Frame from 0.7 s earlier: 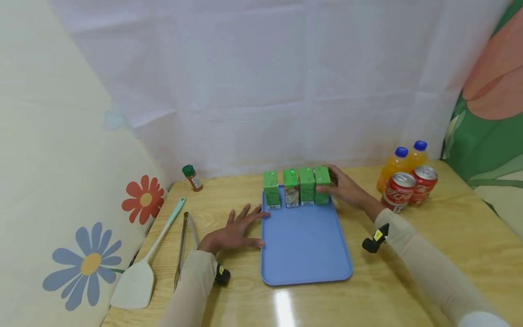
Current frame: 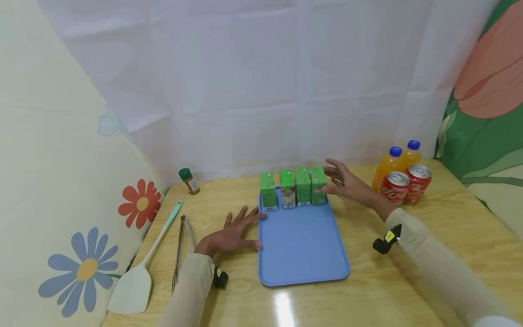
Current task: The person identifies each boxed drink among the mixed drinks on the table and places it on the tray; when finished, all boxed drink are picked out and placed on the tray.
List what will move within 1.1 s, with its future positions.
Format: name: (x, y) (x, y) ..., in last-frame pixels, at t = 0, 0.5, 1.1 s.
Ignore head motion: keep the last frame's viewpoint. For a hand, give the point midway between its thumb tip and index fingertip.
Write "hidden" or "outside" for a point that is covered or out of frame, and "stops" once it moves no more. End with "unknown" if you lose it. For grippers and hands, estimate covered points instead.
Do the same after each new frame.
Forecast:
right hand: (308, 172) (323, 156) (355, 149)

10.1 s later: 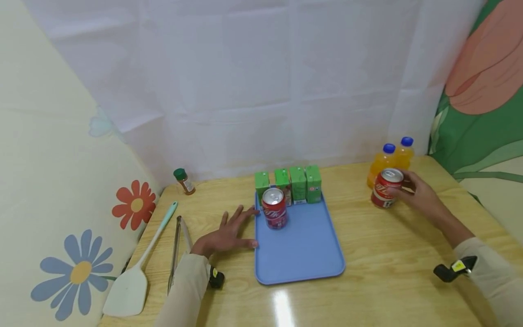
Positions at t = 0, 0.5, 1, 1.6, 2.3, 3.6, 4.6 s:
red cola can: (387, 188) (387, 188) (387, 186) (366, 180) (329, 189) (307, 206) (308, 205)
right hand: (374, 179) (374, 180) (373, 177) (350, 170) (313, 179) (290, 197) (316, 173)

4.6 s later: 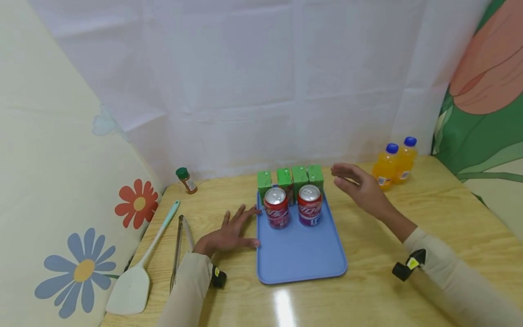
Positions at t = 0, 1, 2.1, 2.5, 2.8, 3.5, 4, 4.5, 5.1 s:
orange drink bottle with blue cap: (385, 167) (385, 167) (380, 175) (378, 177) (379, 178) (359, 182) (326, 203) (295, 219) (281, 232)
right hand: (319, 172) (370, 139) (362, 157) (361, 159) (360, 159) (340, 162) (304, 184) (271, 201) (256, 215)

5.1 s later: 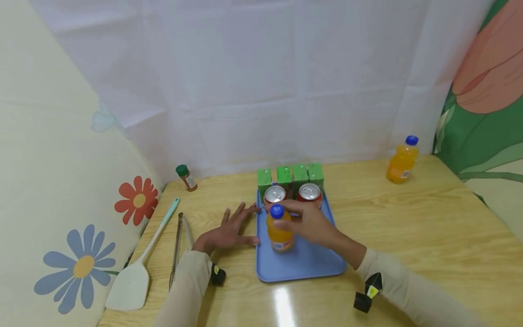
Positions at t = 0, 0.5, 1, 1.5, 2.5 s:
right hand: (256, 213) (254, 213) (255, 211) (264, 199) (332, 134)

